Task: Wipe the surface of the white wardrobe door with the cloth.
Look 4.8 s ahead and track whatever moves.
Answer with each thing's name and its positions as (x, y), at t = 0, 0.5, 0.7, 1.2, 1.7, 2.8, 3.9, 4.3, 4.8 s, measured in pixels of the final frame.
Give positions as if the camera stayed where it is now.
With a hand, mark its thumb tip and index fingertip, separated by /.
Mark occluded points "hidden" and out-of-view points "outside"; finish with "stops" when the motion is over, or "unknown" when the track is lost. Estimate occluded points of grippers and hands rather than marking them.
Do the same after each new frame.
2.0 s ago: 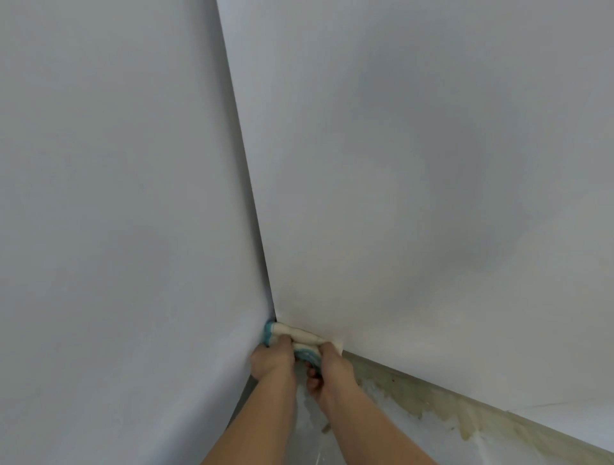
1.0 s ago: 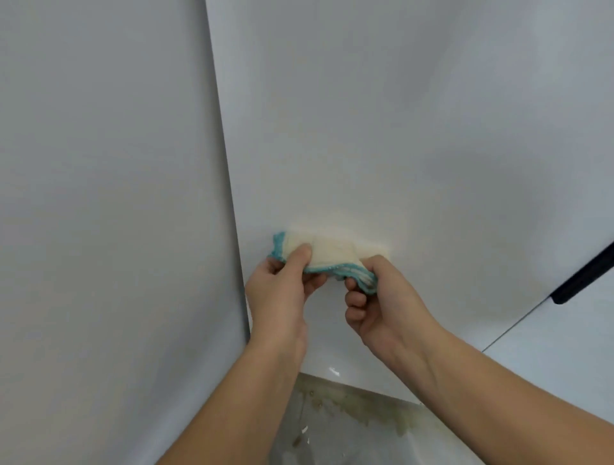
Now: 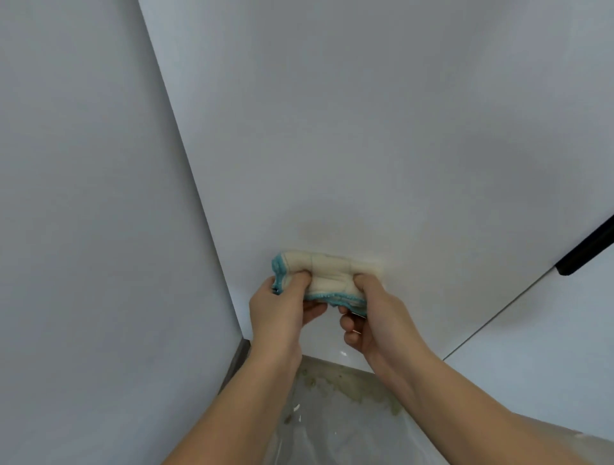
cream cloth with teal trim: (323, 279) (322, 330) (319, 340) (314, 361) (332, 353) (517, 144) (584, 59) hidden outside
left hand: (309, 273)/(310, 273) (307, 330)/(309, 327) (304, 341)/(305, 340) (303, 361)/(303, 362) (319, 351)/(319, 353) (497, 101)/(476, 118) (506, 58)/outside unknown
right hand: (352, 280)/(336, 294) (341, 330)/(330, 338) (338, 343)/(327, 348) (332, 363)/(323, 370) (352, 353)/(345, 364) (562, 150)/(539, 175) outside unknown

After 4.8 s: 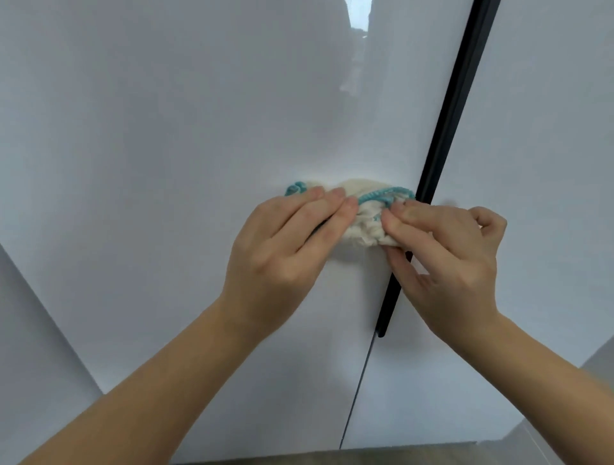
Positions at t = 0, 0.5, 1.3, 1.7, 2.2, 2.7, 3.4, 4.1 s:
cream cloth with teal trim: (361, 212) (335, 366) (325, 445) outside (299, 444) (303, 340) hidden hidden
left hand: (329, 210)/(343, 196) (309, 373)/(321, 361) (303, 450)/(313, 443) outside outside/(281, 450) (261, 356)/(274, 335) unknown
right hand: (388, 226)/(387, 216) (356, 371)/(345, 368) (339, 449)/(332, 447) outside (318, 447)/(311, 445) (335, 331)/(324, 336) unknown

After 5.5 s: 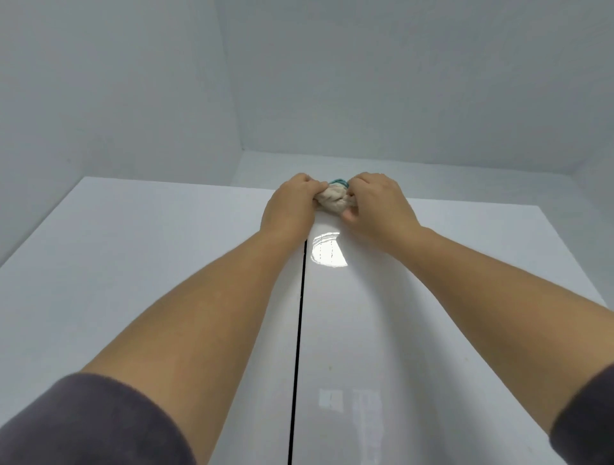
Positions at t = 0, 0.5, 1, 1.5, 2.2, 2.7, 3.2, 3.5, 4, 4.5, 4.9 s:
cream cloth with teal trim: (334, 197) (308, 199) (348, 194) (406, 193) (518, 205) (543, 212) (392, 193) (331, 188) (313, 215) (310, 276) (321, 252)
left hand: (313, 196)/(325, 185) (287, 217)/(273, 188) (288, 221)/(275, 192) (286, 222)/(275, 193) (286, 222)/(276, 194) (286, 222)/(276, 194) (287, 223)/(275, 193) (289, 224)/(277, 194) (283, 240)/(276, 208) (278, 297)/(260, 257) (272, 316)/(256, 264)
right hand: (353, 203)/(354, 197) (312, 205)/(303, 188) (359, 192)/(350, 193) (418, 193)/(408, 186) (534, 204)/(524, 196) (551, 207)/(543, 211) (393, 193)/(382, 185) (326, 188)/(321, 200) (311, 216)/(305, 213) (308, 288)/(297, 276) (332, 289)/(320, 260)

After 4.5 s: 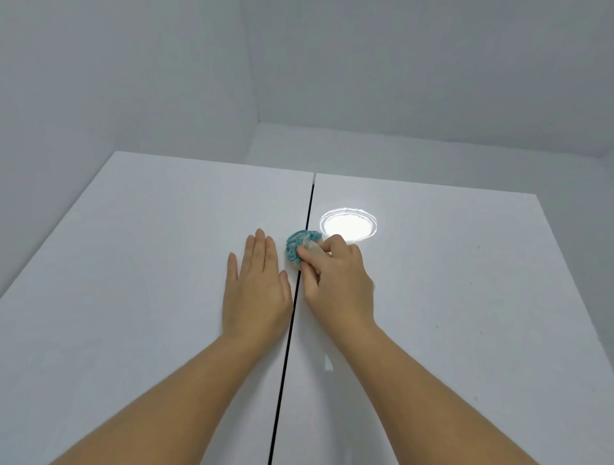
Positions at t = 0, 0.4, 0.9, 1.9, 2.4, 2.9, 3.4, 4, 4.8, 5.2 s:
cream cloth with teal trim: (308, 248) (320, 228) (419, 210) (568, 258) (501, 258) (346, 261) (301, 296) (336, 303) (563, 309) outside
left hand: (279, 264)/(266, 230) (273, 279)/(263, 235) (271, 274)/(261, 236) (272, 276)/(262, 239) (272, 275)/(262, 238) (273, 280)/(264, 241) (268, 282)/(264, 243) (266, 280)/(263, 246) (280, 292)/(286, 257) (281, 292)/(286, 258)
right hand: (305, 258)/(296, 248) (328, 261)/(319, 235) (428, 222)/(421, 206) (573, 262)/(576, 247) (498, 267)/(500, 251) (340, 278)/(338, 251) (310, 321)/(292, 291) (358, 318)/(335, 296) (573, 328)/(569, 299) outside

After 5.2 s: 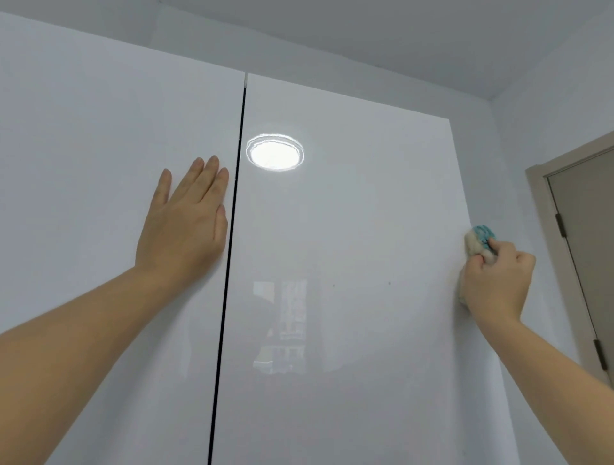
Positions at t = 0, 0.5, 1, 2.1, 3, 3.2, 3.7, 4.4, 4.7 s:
cream cloth with teal trim: (482, 247) (389, 254) (252, 293) (468, 284) (420, 330) (378, 333) (261, 370) (381, 360) (488, 367)
left hand: (215, 205)/(218, 170) (213, 205)/(217, 169) (212, 202)/(217, 165) (219, 346)/(215, 294) (206, 354)/(198, 301) (203, 354)/(199, 300) (185, 353)/(200, 301) (181, 349)/(197, 303) (179, 353)/(195, 305)
right hand: (481, 257)/(490, 243) (382, 272)/(386, 242) (251, 315)/(239, 291) (467, 300)/(467, 279) (411, 345)/(428, 310) (370, 353)/(384, 316) (262, 393)/(261, 348) (388, 382)/(384, 344) (492, 390)/(496, 356)

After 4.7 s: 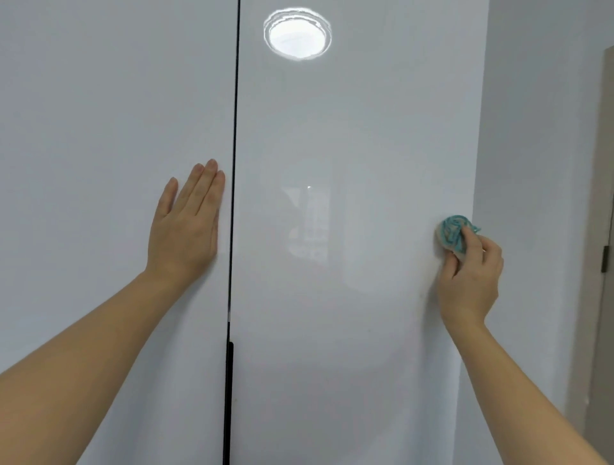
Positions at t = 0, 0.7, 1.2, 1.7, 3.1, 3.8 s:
cream cloth with teal trim: (458, 238) (293, 204) (259, 333) (317, 279) (296, 307) (258, 358)
left hand: (203, 207)/(211, 172) (212, 268)/(208, 227) (212, 269)/(207, 228) (222, 276)/(203, 238) (219, 281)/(205, 241) (220, 293)/(211, 252)
right hand: (456, 255)/(467, 229) (306, 220)/(294, 195) (277, 324)/(253, 329) (339, 284)/(322, 270) (296, 331)/(295, 300) (273, 372)/(259, 349)

